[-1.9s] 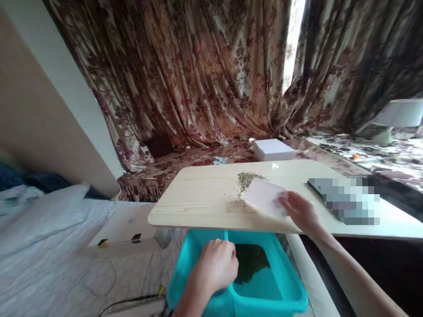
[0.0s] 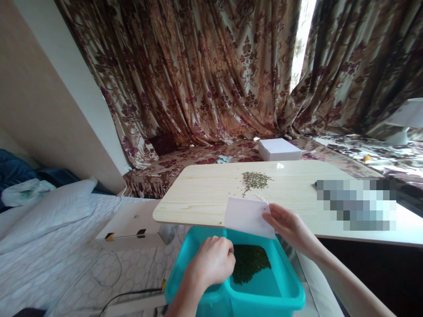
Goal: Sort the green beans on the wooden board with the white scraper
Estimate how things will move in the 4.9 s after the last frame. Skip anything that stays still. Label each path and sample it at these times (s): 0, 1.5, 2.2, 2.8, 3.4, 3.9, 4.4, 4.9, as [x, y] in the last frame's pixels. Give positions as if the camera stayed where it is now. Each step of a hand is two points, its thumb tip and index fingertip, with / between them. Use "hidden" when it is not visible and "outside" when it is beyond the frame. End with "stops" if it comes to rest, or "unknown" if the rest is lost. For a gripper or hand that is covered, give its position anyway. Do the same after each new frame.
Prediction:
white plastic scraper: [250, 217] [266, 195] [265, 199] [258, 196] [260, 214] [310, 200] [297, 206] [284, 212]
teal two-compartment plastic bin: [234, 274] [226, 271] [226, 271] [225, 270] [218, 272] [279, 282] [283, 283] [284, 282]
left hand: [227, 254]/[233, 260] [221, 251]/[226, 259] [221, 252]/[226, 259] [221, 251]/[225, 260] [215, 254]/[220, 262] [276, 280]/[278, 281] [282, 296]/[282, 291] [285, 289]/[283, 286]
right hand: [262, 214]/[263, 218] [277, 195]/[279, 196] [276, 198]/[277, 199] [269, 196]/[270, 197] [275, 210]/[275, 212] [328, 205]/[330, 201] unknown

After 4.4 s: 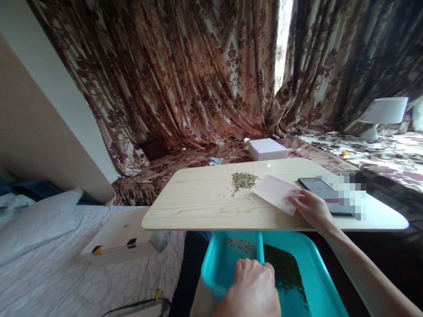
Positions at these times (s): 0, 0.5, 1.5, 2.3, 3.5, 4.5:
white plastic scraper: [280, 203] [269, 209] [260, 204] [256, 191] [274, 193] [237, 218]
teal two-compartment plastic bin: [269, 278] [269, 277] [267, 277] [261, 275] [258, 275] [248, 274]
left hand: [267, 291]/[268, 286] [270, 284]/[269, 281] [268, 284]/[267, 281] [261, 280]/[259, 277] [256, 278]/[256, 277] [247, 270]/[246, 270]

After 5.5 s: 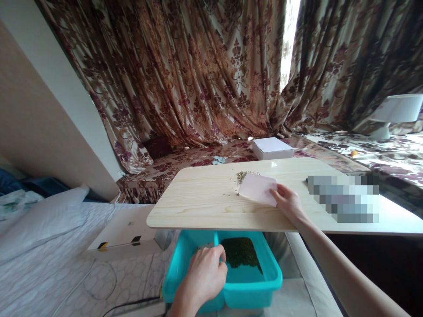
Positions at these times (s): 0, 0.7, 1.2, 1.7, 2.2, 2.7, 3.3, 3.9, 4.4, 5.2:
white plastic scraper: [258, 189] [258, 189] [257, 191] [257, 190] [254, 192] [255, 190] [251, 191] [255, 190] [251, 190] [250, 197]
teal two-compartment plastic bin: [221, 267] [221, 267] [220, 266] [219, 268] [219, 268] [218, 265] [213, 265] stops
left hand: [218, 263]/[225, 263] [217, 262]/[224, 262] [216, 262]/[224, 262] [215, 262]/[223, 262] [216, 263]/[223, 263] [214, 262]/[222, 262] [208, 262]/[217, 262] stops
right hand: [270, 189]/[268, 187] [268, 189]/[267, 186] [269, 190]/[267, 187] [268, 189]/[266, 187] [265, 190]/[264, 188] [266, 188]/[265, 186] [261, 187]/[260, 188] [265, 188]/[266, 188] [261, 188]/[261, 188] [261, 193]/[262, 193]

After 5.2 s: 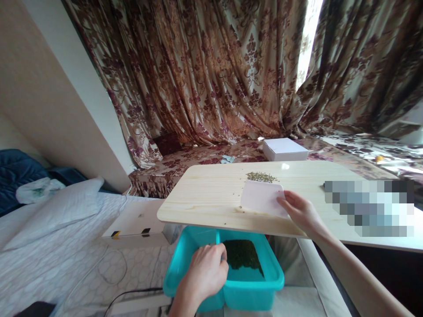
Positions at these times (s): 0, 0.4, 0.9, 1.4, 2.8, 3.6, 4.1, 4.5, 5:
white plastic scraper: [263, 199] [263, 201] [268, 207] [262, 208] [266, 187] [255, 187] [252, 190] [246, 192] [253, 206]
teal two-compartment plastic bin: [223, 266] [221, 266] [219, 265] [221, 267] [218, 266] [218, 266] [216, 265] [212, 263] [208, 263]
left hand: [220, 261]/[226, 262] [217, 260]/[224, 262] [216, 259]/[223, 261] [216, 260]/[224, 262] [214, 260]/[221, 262] [214, 259]/[221, 262] [212, 259]/[219, 261] [209, 256]/[216, 258] [205, 255]/[212, 257]
right hand: [275, 196]/[276, 195] [274, 197]/[275, 197] [281, 205]/[280, 203] [274, 204]/[274, 203] [276, 189]/[276, 188] [264, 189]/[264, 189] [262, 191]/[262, 190] [257, 192]/[257, 191] [262, 205]/[265, 205]

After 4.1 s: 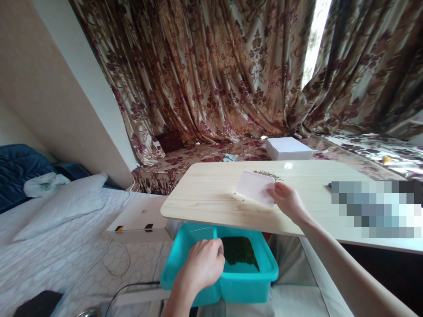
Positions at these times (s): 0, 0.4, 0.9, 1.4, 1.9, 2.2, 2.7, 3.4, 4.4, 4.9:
white plastic scraper: [256, 188] [250, 190] [257, 205] [241, 195] [229, 216] [298, 185] [301, 181] [299, 187] [301, 195] [294, 190]
teal two-compartment plastic bin: [219, 262] [215, 259] [211, 259] [200, 258] [199, 259] [222, 261] [252, 264] [253, 265] [257, 271] [253, 269]
left hand: [216, 255]/[222, 258] [212, 252]/[219, 255] [208, 251]/[215, 254] [198, 249]/[205, 252] [195, 248]/[202, 251] [217, 256]/[225, 258] [251, 266]/[257, 268] [252, 267]/[259, 268] [252, 264]/[260, 268] [248, 263]/[255, 266]
right hand: [266, 189]/[267, 188] [261, 190]/[261, 190] [266, 203]/[269, 204] [250, 195]/[253, 196] [239, 212]/[242, 214] [310, 186]/[312, 186] [315, 183]/[313, 180] [316, 187]/[313, 186] [319, 194]/[316, 193] [309, 191]/[308, 190]

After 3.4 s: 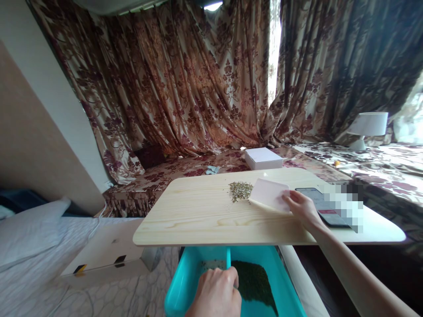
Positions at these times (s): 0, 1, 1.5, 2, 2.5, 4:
white plastic scraper: [270, 195] [271, 203] [265, 199] [261, 198] [264, 202] [258, 193]
teal two-compartment plastic bin: [232, 285] [235, 292] [231, 290] [228, 290] [228, 289] [227, 293]
left hand: [230, 288]/[238, 287] [230, 285]/[238, 287] [225, 284]/[234, 285] [224, 281]/[232, 282] stops
right hand: [282, 194]/[280, 193] [284, 200]/[283, 200] [276, 198]/[277, 197] [270, 196]/[270, 196] [274, 200]/[274, 200] [270, 193]/[269, 192]

